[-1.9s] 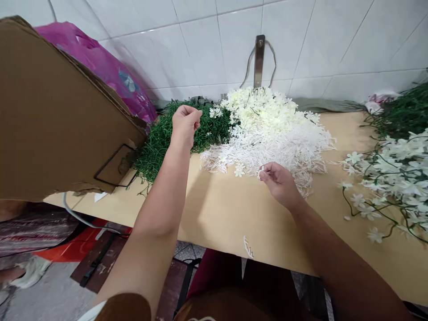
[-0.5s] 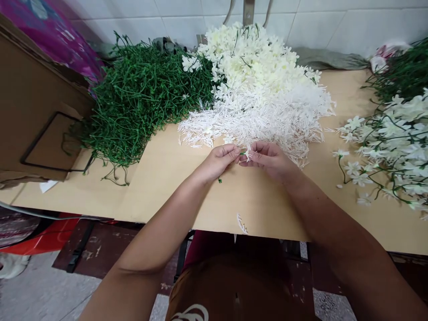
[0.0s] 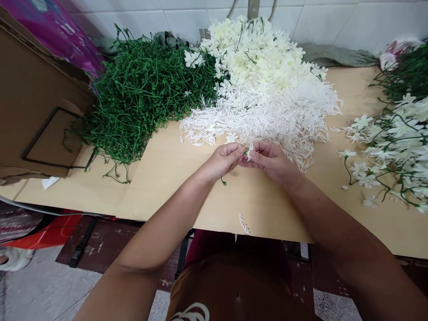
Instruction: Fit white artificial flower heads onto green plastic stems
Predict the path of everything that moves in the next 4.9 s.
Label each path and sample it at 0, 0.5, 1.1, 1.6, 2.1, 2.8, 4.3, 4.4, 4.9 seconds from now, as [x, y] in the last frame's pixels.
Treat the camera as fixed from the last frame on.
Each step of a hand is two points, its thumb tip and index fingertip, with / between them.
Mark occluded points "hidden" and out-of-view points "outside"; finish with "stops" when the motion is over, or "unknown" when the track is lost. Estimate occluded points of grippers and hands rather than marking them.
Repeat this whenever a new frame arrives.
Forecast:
green plastic stem: [225, 174] [222, 177] [226, 178] [227, 181] [222, 179] [223, 181] [233, 167] stops
white artificial flower head: [249, 154] [249, 153] [249, 155] [248, 155] [251, 151] [249, 152] [257, 170] stops
left hand: [252, 148]/[240, 159] [254, 148]/[242, 161] [255, 149]/[242, 160] [253, 152]/[242, 162] [249, 147]/[243, 162] [252, 148]/[242, 163] [230, 138]/[234, 138] [228, 135]/[232, 135] [219, 125]/[222, 123]
right hand: [249, 154]/[254, 156] [249, 153]/[255, 158] [248, 155]/[254, 158] [244, 158]/[252, 159] [249, 152]/[254, 155] [246, 154]/[251, 154] [247, 131]/[246, 124] [248, 129]/[247, 124] [247, 124]/[245, 126]

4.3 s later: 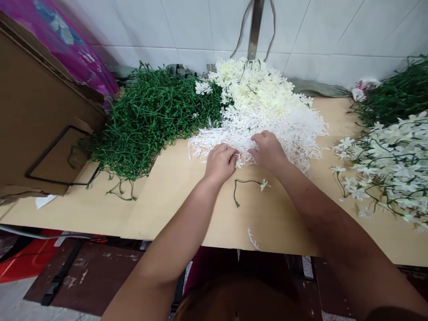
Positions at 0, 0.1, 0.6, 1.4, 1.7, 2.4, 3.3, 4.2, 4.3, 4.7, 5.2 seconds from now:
green plastic stem: [241, 182] [241, 182] [241, 182] [241, 182] [241, 182] [241, 182] [241, 182] [240, 186] [240, 186] [239, 186] [223, 160]
white artificial flower head: [265, 185] [265, 185] [265, 185] [265, 185] [265, 185] [265, 185] [265, 185] [263, 193] [263, 194] [263, 194] [244, 162]
white artificial flower head: hidden hidden [226, 145] [240, 152] [243, 152] [246, 155] [247, 157] [257, 156] [254, 159] [253, 164] [256, 160]
left hand: [236, 155]/[239, 155] [234, 152]/[237, 153] [227, 144]/[229, 143] [245, 151]/[240, 153] [245, 152]/[241, 154] [248, 154]/[243, 154] [252, 158]/[247, 154] [234, 194]/[247, 196] [230, 196]/[243, 197] [232, 194]/[238, 198] [233, 160]/[227, 161]
right hand: [251, 149]/[250, 143] [251, 147]/[250, 143] [251, 143]/[249, 145] [258, 144]/[261, 146] [259, 147]/[264, 152] [255, 148]/[257, 151] [248, 158]/[250, 159] [258, 156]/[260, 155] [256, 159]/[258, 157] [255, 162]/[255, 162] [258, 159]/[260, 158]

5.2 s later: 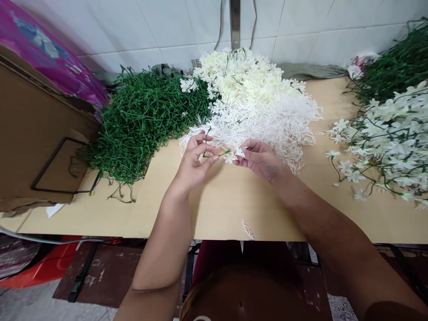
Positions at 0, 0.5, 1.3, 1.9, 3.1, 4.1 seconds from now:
green plastic stem: [211, 156] [210, 159] [205, 144] [231, 160] [217, 170] [216, 170]
white artificial flower head: [231, 155] [215, 145] [203, 116] [248, 167] [208, 197] [213, 195]
white artificial flower head: [240, 152] [236, 152] [239, 151] [242, 150] [234, 155] [231, 156]
left hand: [219, 154]/[215, 156] [209, 157]/[210, 160] [209, 146]/[213, 151] [237, 164]/[236, 171] [232, 154]/[230, 164] [230, 152]/[223, 164]
right hand: [241, 151]/[245, 150] [235, 152]/[240, 151] [241, 151]/[244, 149] [246, 147]/[247, 147] [235, 153]/[240, 152] [228, 156]/[235, 155]

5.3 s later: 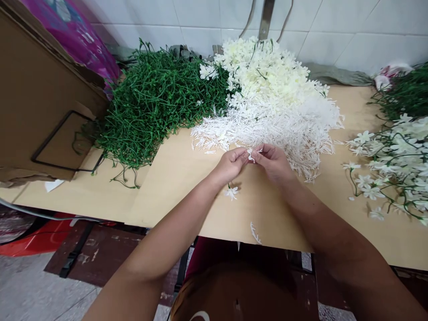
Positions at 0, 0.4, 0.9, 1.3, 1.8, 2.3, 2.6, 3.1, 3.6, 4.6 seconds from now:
white artificial flower head: [232, 193] [232, 191] [231, 189] [230, 193] [222, 190] [224, 190] [228, 191] [220, 189] stops

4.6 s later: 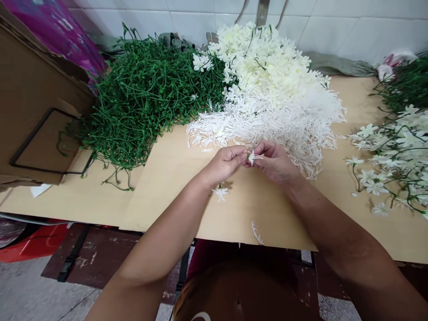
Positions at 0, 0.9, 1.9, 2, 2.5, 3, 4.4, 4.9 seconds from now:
green plastic stem: [227, 168] [228, 167] [229, 175] [230, 175] [323, 128] hidden hidden hidden
white artificial flower head: [221, 193] [222, 192] [225, 194] [227, 195] [298, 165] hidden hidden hidden
white artificial flower head: [252, 157] [252, 155] [254, 162] [254, 161] [356, 135] hidden hidden hidden
left hand: [257, 154]/[247, 166] [258, 153]/[245, 163] [248, 164]/[243, 171] [254, 160]/[245, 170] [253, 141]/[247, 157] [251, 139]/[246, 154] [243, 136]/[238, 134] [251, 142]/[245, 142]
right hand: [252, 159]/[256, 156] [253, 157]/[259, 157] [250, 166]/[260, 160] [251, 164]/[260, 159] [355, 141]/[366, 137] unknown

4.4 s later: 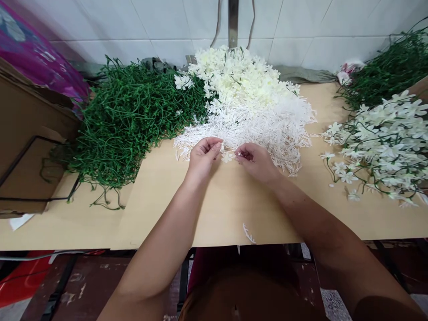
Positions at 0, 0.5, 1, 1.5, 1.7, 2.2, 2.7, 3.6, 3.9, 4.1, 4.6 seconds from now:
white artificial flower head: [227, 156] [232, 152] [228, 151] [235, 154] stops
left hand: [226, 144]/[221, 142] [233, 149]/[228, 149] [230, 150]/[225, 150] [234, 153]/[231, 151] [235, 153]/[232, 151] [237, 155]/[233, 151] [237, 156]/[231, 152] [243, 154]/[234, 157] [240, 151]/[233, 157] [240, 151]/[233, 158] [239, 152]/[237, 153]
right hand: [236, 158]/[235, 156] [242, 151]/[238, 150] [240, 154]/[238, 156] [242, 156]/[240, 160] [241, 156]/[240, 161] [243, 156]/[243, 161] [242, 155]/[241, 161] [239, 159]/[240, 158] [232, 161]/[239, 156] [234, 161]/[241, 160] [235, 158]/[243, 159]

